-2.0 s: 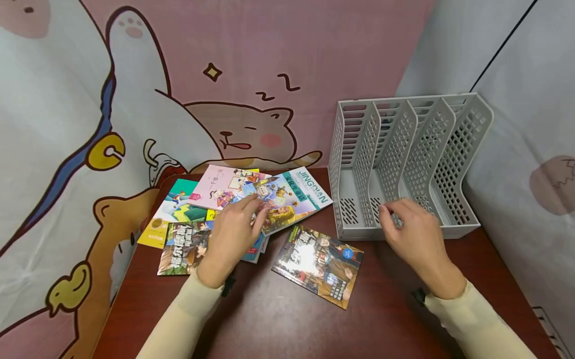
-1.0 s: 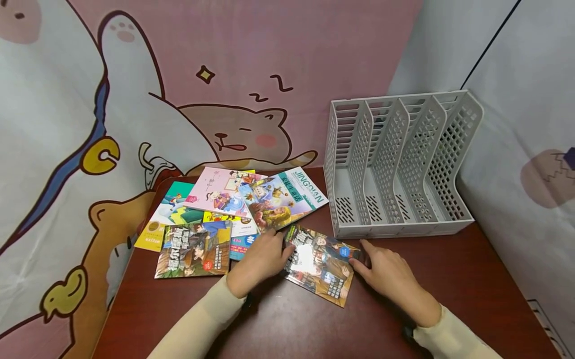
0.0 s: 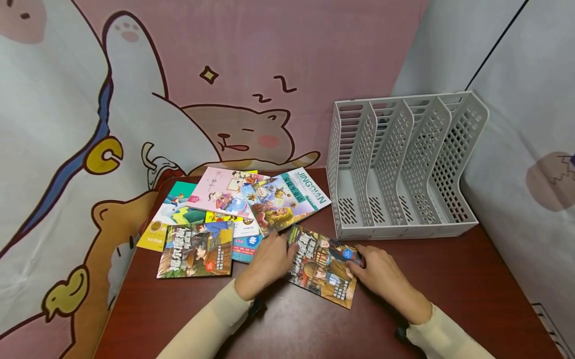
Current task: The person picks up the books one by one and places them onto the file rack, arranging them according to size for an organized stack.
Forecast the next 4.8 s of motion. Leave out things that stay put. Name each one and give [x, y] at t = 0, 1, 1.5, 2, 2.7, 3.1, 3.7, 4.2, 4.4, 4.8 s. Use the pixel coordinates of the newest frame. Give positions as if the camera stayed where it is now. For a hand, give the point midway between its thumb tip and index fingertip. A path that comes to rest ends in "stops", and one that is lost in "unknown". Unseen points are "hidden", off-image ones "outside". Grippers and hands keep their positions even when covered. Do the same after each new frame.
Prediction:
Sherlock Holmes book with blue badge and dark back cover: [319, 264] [316, 256] [315, 227] [314, 218] [315, 214] [323, 198] [309, 203] [303, 212] [307, 218] [304, 219]
left hand: [296, 242] [292, 228] [282, 207] [281, 203] [283, 197] [279, 195] [274, 192] [273, 190] [281, 189] [284, 190]
right hand: [355, 255] [357, 255] [352, 229] [340, 200] [342, 196] [352, 189] [338, 204] [338, 213] [330, 220] [333, 226]

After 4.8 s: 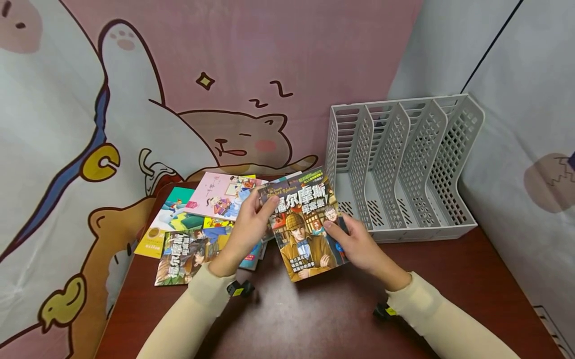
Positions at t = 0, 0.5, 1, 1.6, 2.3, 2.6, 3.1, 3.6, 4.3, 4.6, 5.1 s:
Sherlock Holmes book with blue badge and dark back cover: [302, 223] [302, 223] [309, 218] [310, 214] [303, 219] [304, 218] [306, 218] [306, 217] [308, 214] [309, 212] [305, 216]
left hand: [281, 195] [280, 197] [282, 205] [288, 222] [290, 229] [290, 229] [290, 230] [292, 229] [296, 229] stops
right hand: [331, 230] [331, 230] [334, 223] [333, 217] [330, 219] [330, 218] [341, 208] [333, 213] [339, 211] [339, 211] [335, 213]

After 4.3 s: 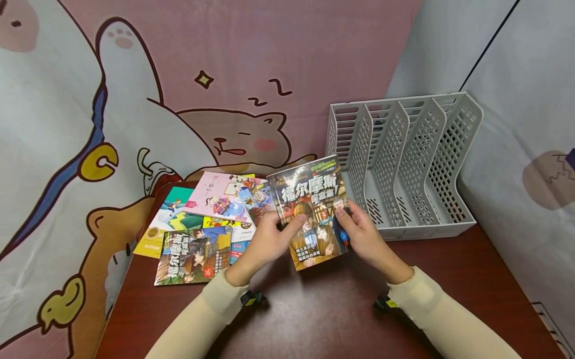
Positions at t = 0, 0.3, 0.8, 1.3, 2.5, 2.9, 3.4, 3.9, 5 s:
Sherlock Holmes book with blue badge and dark back cover: [308, 213] [309, 211] [305, 215] [308, 215] [306, 212] [313, 218] [315, 238] [312, 228] [313, 210]
left hand: [296, 228] [300, 230] [299, 229] [296, 231] [300, 225] [287, 206] [286, 226] [279, 220] [289, 210]
right hand: [339, 210] [339, 210] [335, 212] [341, 202] [335, 210] [343, 211] [340, 224] [345, 200] [315, 225]

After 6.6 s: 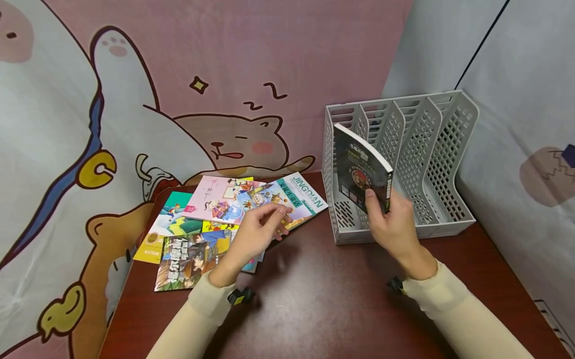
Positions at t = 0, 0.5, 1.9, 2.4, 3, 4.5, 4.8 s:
Sherlock Holmes book with blue badge and dark back cover: [362, 174] [389, 169] [501, 134] [476, 134] [451, 146] [439, 164] [437, 166]
left hand: [291, 211] [285, 223] [343, 211] stops
right hand: [372, 186] [395, 177] [508, 139] [480, 135] [449, 146] [436, 169] [429, 171]

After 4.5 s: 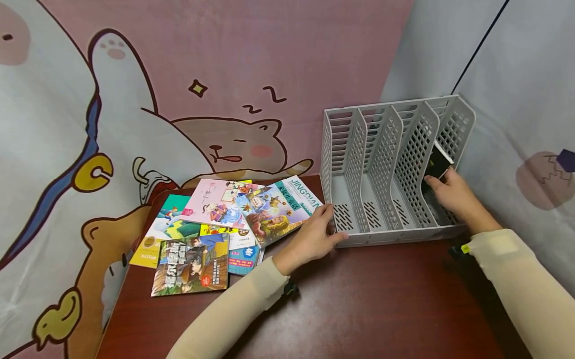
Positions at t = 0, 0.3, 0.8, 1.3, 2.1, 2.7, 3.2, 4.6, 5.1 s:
white and teal JINGDIAN book: [280, 208] [280, 208] [280, 208] [280, 208] [280, 208] [280, 208] [283, 208] [293, 175] [306, 195]
left hand: [344, 218] [343, 218] [344, 218] [340, 215] [298, 218] [253, 209] [236, 201] [247, 198] [268, 195]
right hand: [434, 172] [427, 174] [435, 166] [440, 166] [318, 228] [270, 230] [249, 211] [299, 178] [347, 176]

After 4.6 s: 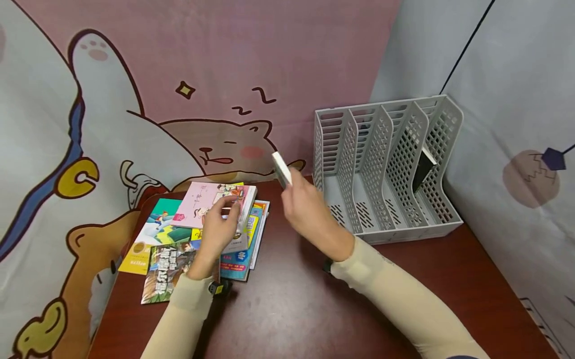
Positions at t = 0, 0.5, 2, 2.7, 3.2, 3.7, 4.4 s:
white and teal JINGDIAN book: [284, 177] [297, 196] [293, 243] [293, 199] [294, 189] [299, 201] [304, 213]
left hand: [239, 201] [260, 197] [275, 207] [262, 183] [280, 190] [282, 196] [288, 204]
right hand: [290, 180] [338, 177] [315, 224] [321, 197] [315, 194] [329, 182] [328, 175]

